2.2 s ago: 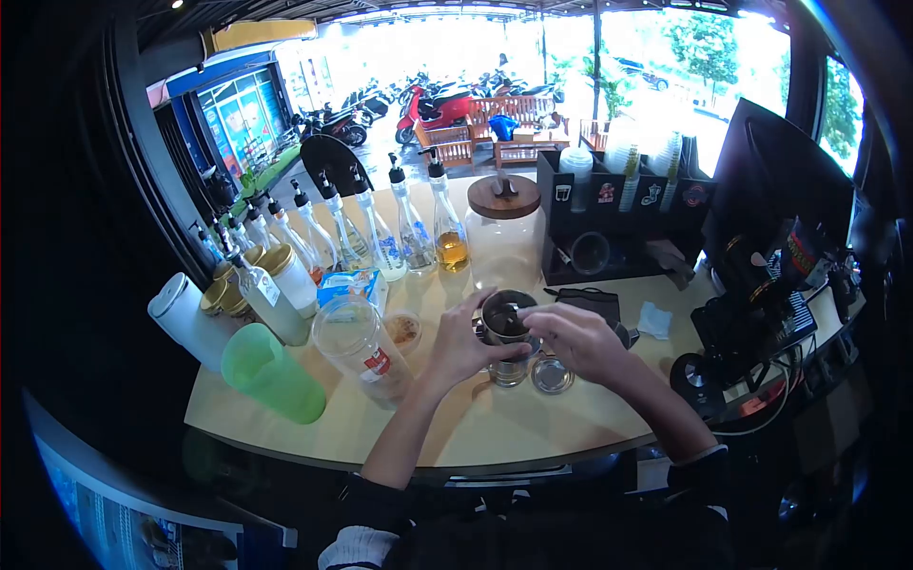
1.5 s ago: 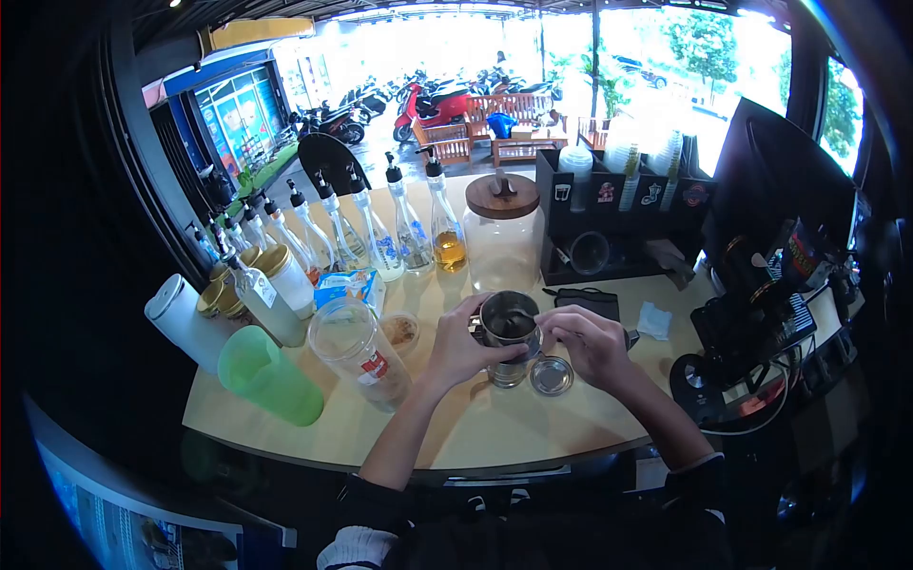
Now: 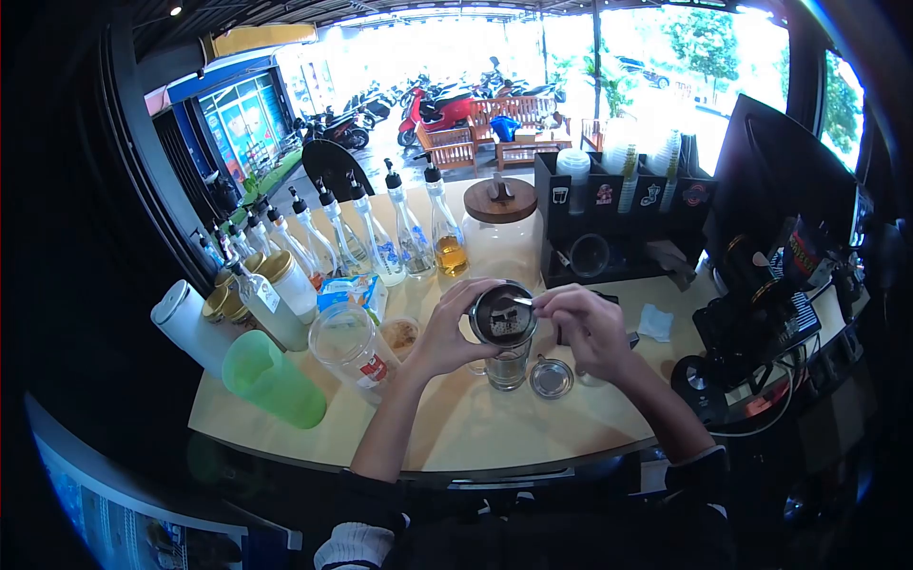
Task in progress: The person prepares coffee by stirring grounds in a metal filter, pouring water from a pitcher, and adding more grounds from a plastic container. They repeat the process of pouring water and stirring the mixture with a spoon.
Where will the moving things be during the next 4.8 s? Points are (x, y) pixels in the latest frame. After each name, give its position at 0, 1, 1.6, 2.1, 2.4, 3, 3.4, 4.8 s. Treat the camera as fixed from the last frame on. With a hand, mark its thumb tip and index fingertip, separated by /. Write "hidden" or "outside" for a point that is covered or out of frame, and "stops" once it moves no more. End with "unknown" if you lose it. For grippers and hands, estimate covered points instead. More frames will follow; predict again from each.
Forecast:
metal spoon: (524, 302) (523, 310) (530, 312) (531, 298) (529, 300) (524, 311) (509, 315) (563, 290)
right hand: (553, 309)/(550, 306) (567, 275)/(552, 280) (553, 275)/(542, 282) (550, 266)/(539, 275) (548, 266)/(541, 273) (542, 274)/(535, 285) (526, 277)/(519, 289) (633, 252)/(614, 260)

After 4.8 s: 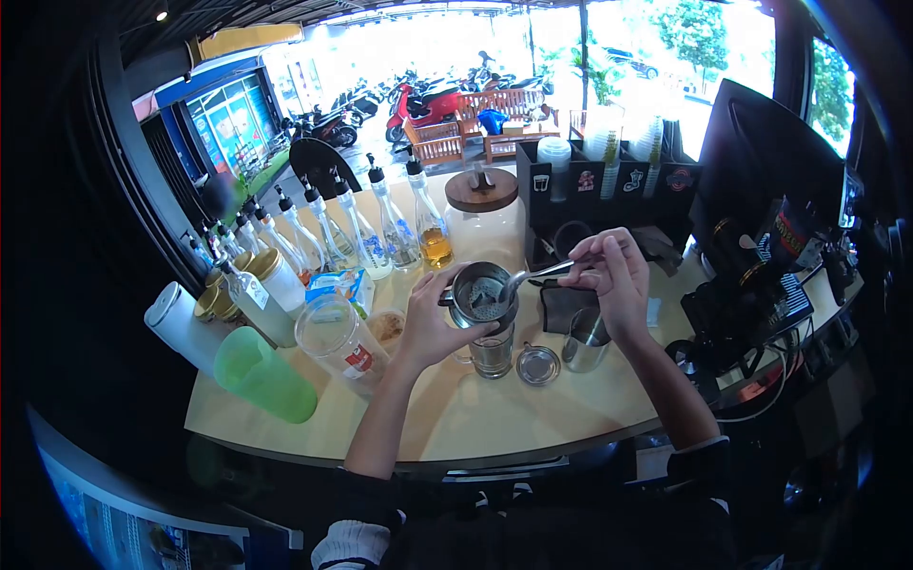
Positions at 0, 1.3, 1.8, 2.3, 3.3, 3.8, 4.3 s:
metal spoon: (539, 274) (541, 359) (539, 345) (526, 326) (527, 342) stops
stainless steel pitcher: (586, 339) (586, 339) (586, 339) (586, 339) (589, 341) (585, 299) (546, 242)
round metal filter lid: (538, 366) (538, 366) (538, 366) (529, 340) stops
right hand: (610, 234)/(592, 242) (553, 392)/(545, 380) (552, 382)/(549, 374) (535, 363)/(530, 354) (611, 319)/(613, 330) (612, 265)/(616, 277) (560, 204)/(578, 215)

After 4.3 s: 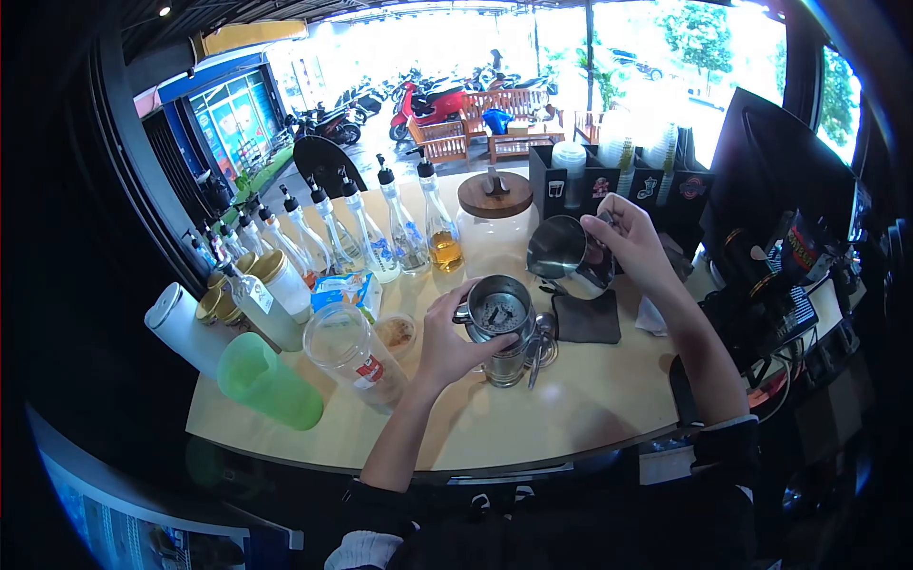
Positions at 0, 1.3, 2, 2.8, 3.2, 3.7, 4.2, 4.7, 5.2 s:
stainless steel pitcher: (569, 255) (537, 246) (539, 247) (539, 256) (535, 267) (549, 260) (541, 257) (563, 267) (607, 328)
right hand: (582, 215)/(600, 227) (537, 217)/(560, 219) (542, 218)/(567, 219) (538, 225)/(564, 226) (537, 236)/(562, 235) (552, 232)/(582, 233) (542, 230)/(570, 230) (574, 226)/(596, 239) (635, 300)/(643, 312)

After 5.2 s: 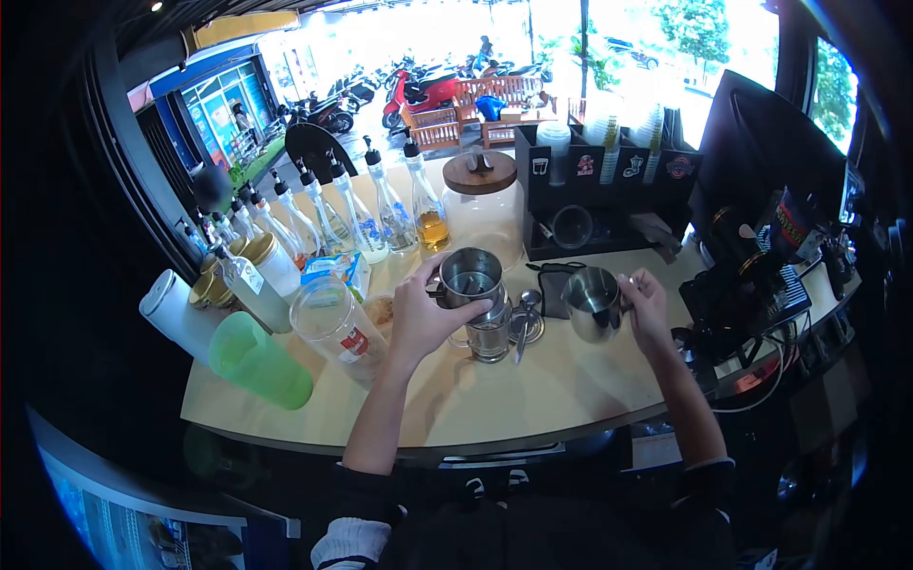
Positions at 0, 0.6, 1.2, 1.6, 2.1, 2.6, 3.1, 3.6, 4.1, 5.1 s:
metal coffee filter cup: (472, 282) (480, 292) stops
stainless steel pitcher: (592, 302) (588, 328) (581, 318) (581, 317) (572, 326) stops
clear plastic container with red label: (341, 329) (341, 329) (341, 329) (341, 329) (338, 331) (372, 313) (391, 339) (388, 357) (388, 353) (383, 350)
white plastic spoon: hidden hidden hidden hidden hidden (379, 328) (377, 339) (375, 351) (372, 364) (370, 367)
left hand: (485, 302)/(451, 253) (494, 312)/(460, 261) (496, 322)/(466, 266) (496, 318)/(446, 251) (369, 343)/(299, 323) (408, 340)/(360, 299) (423, 362)/(365, 313) (418, 360)/(358, 325) (420, 364)/(354, 325) (415, 361)/(349, 327)
right hand: (619, 273)/(627, 286) (616, 305)/(620, 316) (612, 295)/(612, 306) (611, 296)/(612, 302) (575, 275)/(584, 262) (363, 319)/(363, 315) (377, 364)/(383, 349) (392, 373)/(388, 365) (397, 378)/(390, 374) (398, 377)/(389, 372)

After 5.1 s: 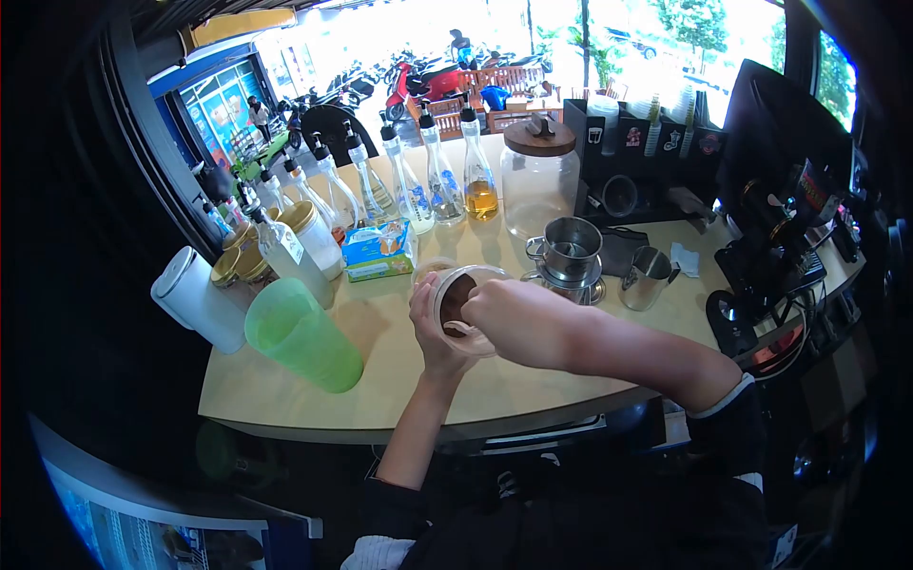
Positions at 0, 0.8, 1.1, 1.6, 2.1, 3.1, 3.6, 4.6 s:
clear plastic container with red label: (464, 309) (460, 285) (461, 281) (454, 280) (437, 274) stops
white plastic spoon: (456, 326) (485, 296) (480, 283) (483, 275) (529, 226) (611, 225) (615, 227) (510, 207)
left hand: (499, 320)/(432, 282) (483, 308)/(415, 276) (482, 308)/(417, 275) (479, 307)/(413, 274) stops
right hand: (501, 330)/(487, 326) (529, 277)/(516, 278) (526, 268)/(514, 271) (534, 264)/(517, 264) (589, 219)/(575, 217) (653, 227)/(642, 218) (657, 235)/(647, 226) (586, 209)/(567, 193)

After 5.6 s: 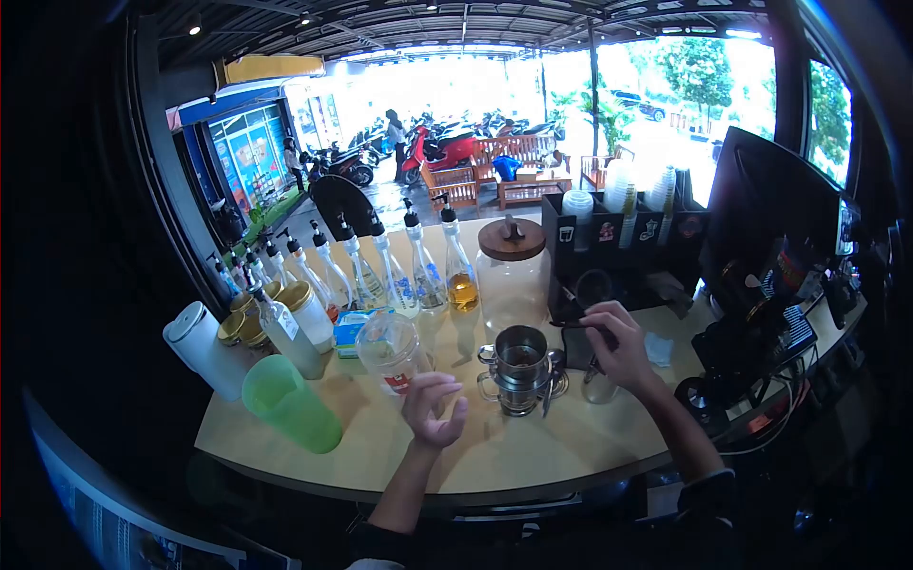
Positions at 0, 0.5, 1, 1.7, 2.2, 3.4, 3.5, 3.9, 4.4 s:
stainless steel pitcher: (599, 382) (607, 374) (606, 374) (602, 376) (600, 369) (574, 317) (571, 317) (565, 317) (563, 319)
left hand: (461, 393)/(445, 377) (503, 368)/(486, 316) (517, 389)/(498, 345) (520, 388)/(504, 351) stops
right hand: (589, 332)/(585, 323) (633, 355)/(628, 356) (632, 359)/(629, 367) (630, 362)/(629, 372) (627, 350)/(628, 359) (587, 286)/(602, 288) (583, 287)/(598, 287) (571, 286)/(590, 287) (567, 292)/(590, 291)

